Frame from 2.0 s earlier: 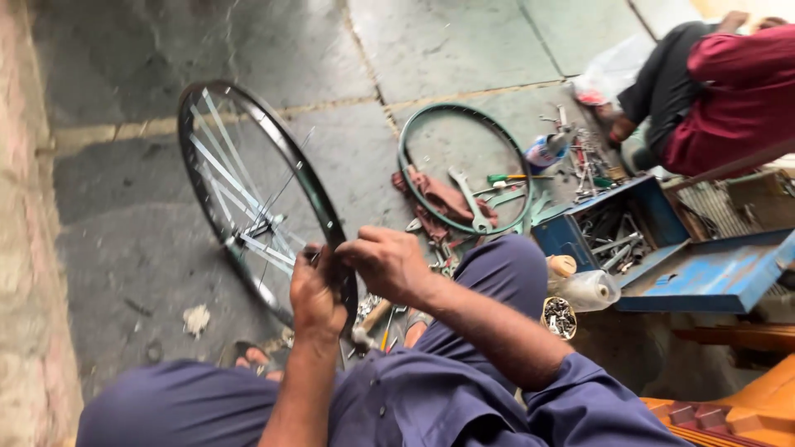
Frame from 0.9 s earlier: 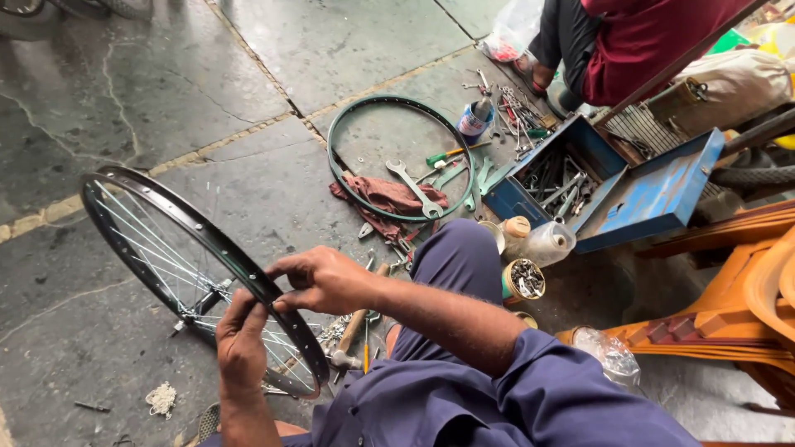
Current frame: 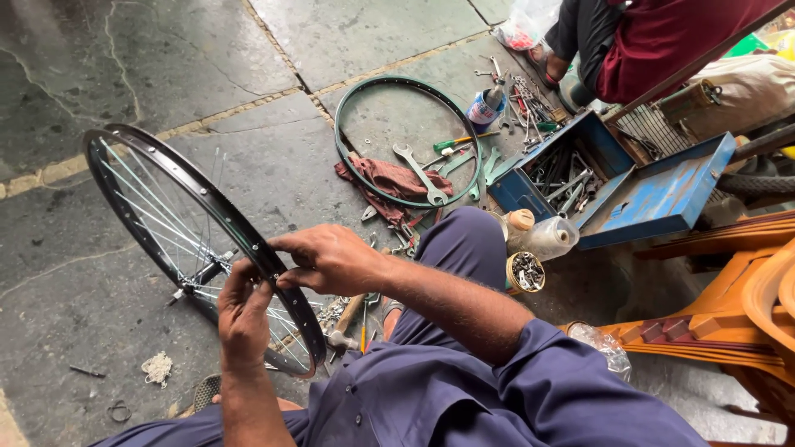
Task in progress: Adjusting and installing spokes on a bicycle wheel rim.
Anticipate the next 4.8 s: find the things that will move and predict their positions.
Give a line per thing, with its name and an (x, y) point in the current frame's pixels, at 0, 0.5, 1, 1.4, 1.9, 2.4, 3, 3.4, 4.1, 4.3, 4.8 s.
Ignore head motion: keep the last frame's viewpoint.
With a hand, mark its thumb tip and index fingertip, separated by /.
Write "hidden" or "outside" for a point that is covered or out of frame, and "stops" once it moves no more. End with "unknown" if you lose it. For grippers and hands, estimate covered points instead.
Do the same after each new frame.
black bicycle wheel with silver spokes: (205, 255) (204, 255) (204, 258) (210, 261) (214, 263) (210, 258) (185, 251) (187, 257) stops
left hand: (265, 276)/(271, 265) (263, 276)/(272, 263) (264, 277)/(273, 265) (263, 276)/(270, 265) (259, 274)/(269, 267) (258, 274)/(231, 279) (265, 268)/(262, 266) stops
right hand: (282, 289)/(265, 245) (280, 292)/(260, 245) (279, 291)/(263, 245) (277, 288)/(264, 245) (276, 286)/(261, 246) (268, 253)/(259, 218) (263, 203)/(256, 191) (343, 272)/(337, 266) (335, 266)/(330, 262) (327, 270)/(331, 258) (327, 258)/(332, 256)

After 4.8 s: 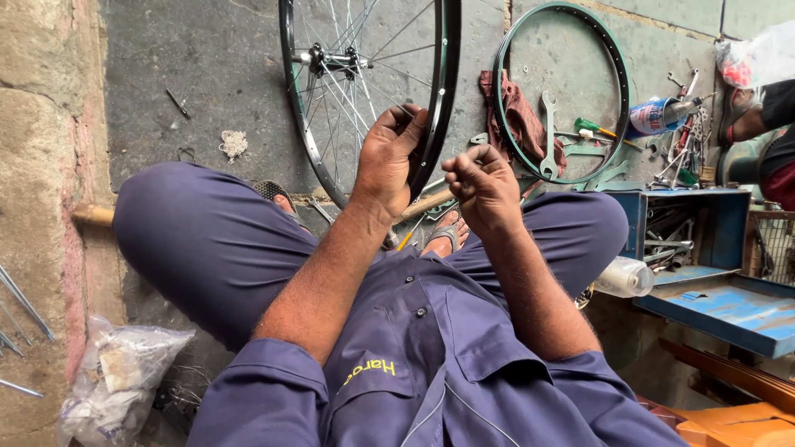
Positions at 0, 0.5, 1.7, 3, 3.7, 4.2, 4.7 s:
black bicycle wheel with silver spokes: (364, 65) (366, 66) (362, 66) (358, 62) (357, 65) (347, 69) (334, 73)
left hand: (418, 117)/(418, 117) (418, 119)/(420, 118) (419, 124)/(420, 112) (411, 123)/(405, 104) (410, 123)/(402, 104) (409, 126)/(400, 105) (337, 102)/(315, 109)
right hand: (465, 157)/(468, 158) (461, 164)/(453, 157) (435, 140)/(460, 107) (447, 190)/(442, 182) (450, 170)/(448, 174) (436, 34)/(446, 47) (366, 15)/(392, 29)

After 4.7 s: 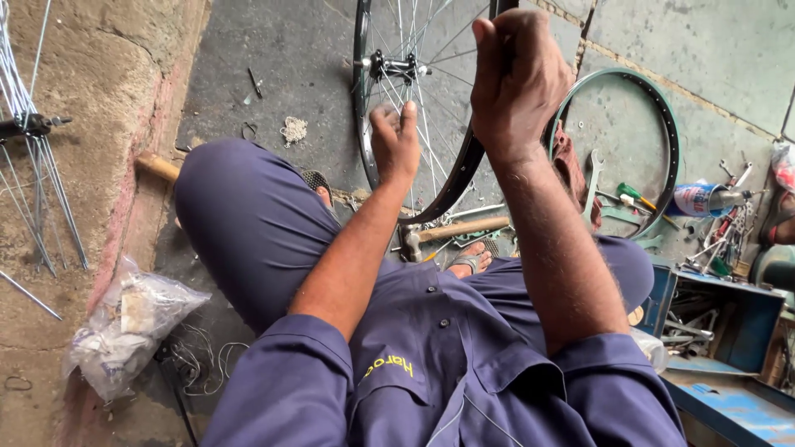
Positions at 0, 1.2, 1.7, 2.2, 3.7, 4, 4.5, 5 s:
black bicycle wheel with silver spokes: (422, 70) (426, 65) (429, 68) (433, 64) (444, 81) (444, 82) (438, 77) (432, 78)
left hand: (409, 101)/(386, 103) (388, 93)/(404, 102) (416, 139)/(411, 136) (453, 137)/(452, 136) (468, 141)/(465, 135) (467, 145)/(464, 133) (463, 142)/(459, 127) (460, 140)/(455, 117)
right hand: (483, 16)/(500, 34) (491, 1)/(500, 25) (505, 5)/(513, 25) unknown

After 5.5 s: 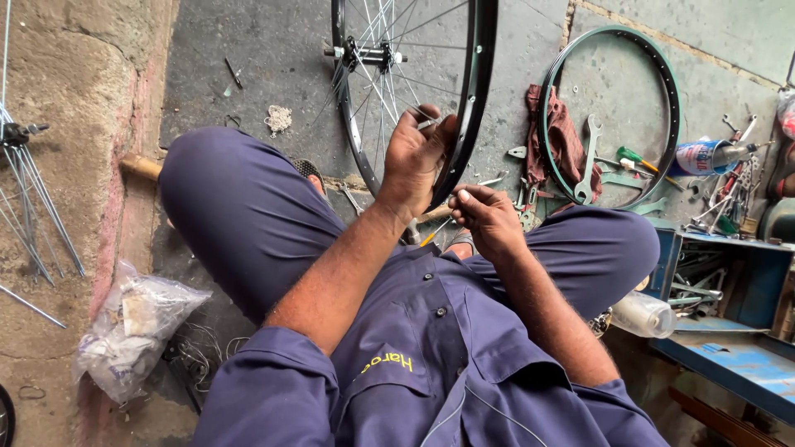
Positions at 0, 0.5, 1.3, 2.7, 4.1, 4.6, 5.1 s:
black bicycle wheel with silver spokes: (405, 60) (414, 58) (410, 54) (432, 62) (429, 76) (421, 75) (421, 74)
left hand: (445, 125)/(437, 112) (449, 125)/(443, 105) (448, 120)/(439, 114) (466, 130)/(469, 126) (466, 146)/(464, 135) (463, 148)/(464, 133) (469, 145)/(467, 135)
right hand: (463, 194)/(455, 191) (466, 194)/(457, 185) (500, 82)/(508, 91) (478, 157)/(484, 145) (494, 67)/(514, 46) (483, 55)/(514, 40) (482, 57)/(516, 37)

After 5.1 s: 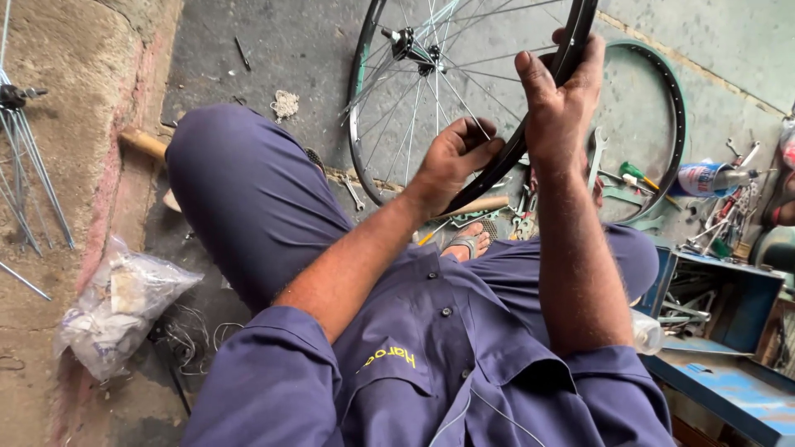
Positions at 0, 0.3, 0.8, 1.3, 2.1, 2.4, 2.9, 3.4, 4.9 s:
left hand: (496, 147)/(494, 136) (495, 150)/(495, 138) (440, 24)/(394, 0) (405, 90)/(391, 70) (405, 106)/(398, 95) (409, 110)/(398, 81) (407, 107)/(394, 76) (399, 70)/(385, 68) (382, 109)/(376, 91)
right hand: (524, 58)/(560, 42) (523, 64)/(559, 46) (522, 69)/(562, 50) (531, 70)/(570, 48) (513, 65)/(559, 44) (514, 64)/(558, 43) (513, 66)/(558, 44) (504, 63)/(551, 44) (503, 71)/(533, 51)

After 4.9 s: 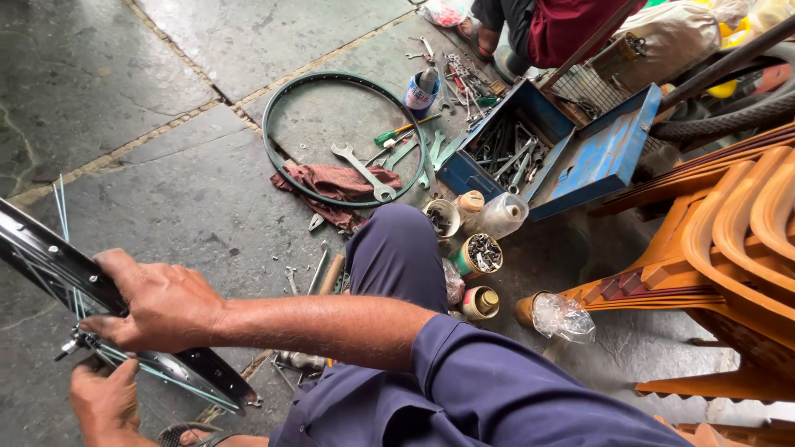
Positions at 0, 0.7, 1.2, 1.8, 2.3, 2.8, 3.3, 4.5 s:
black bicycle wheel with silver spokes: (106, 310) (82, 302) (57, 339) (42, 340) (50, 346) (33, 348) (29, 350) (35, 370)
left hand: (137, 357)/(115, 353) (106, 350)/(65, 354) (138, 358)/(137, 373) (169, 346)/(163, 336) (140, 350)/(138, 342) (127, 351)/(123, 341) (119, 352)/(117, 344) (121, 355)/(121, 344)
right hand: (86, 329)/(103, 270) (57, 298)/(60, 252) (26, 328)/(36, 267) outside/(6, 259) (208, 311)/(204, 311) (248, 306)/(245, 298) (231, 313)/(226, 302) (132, 359)/(125, 356)

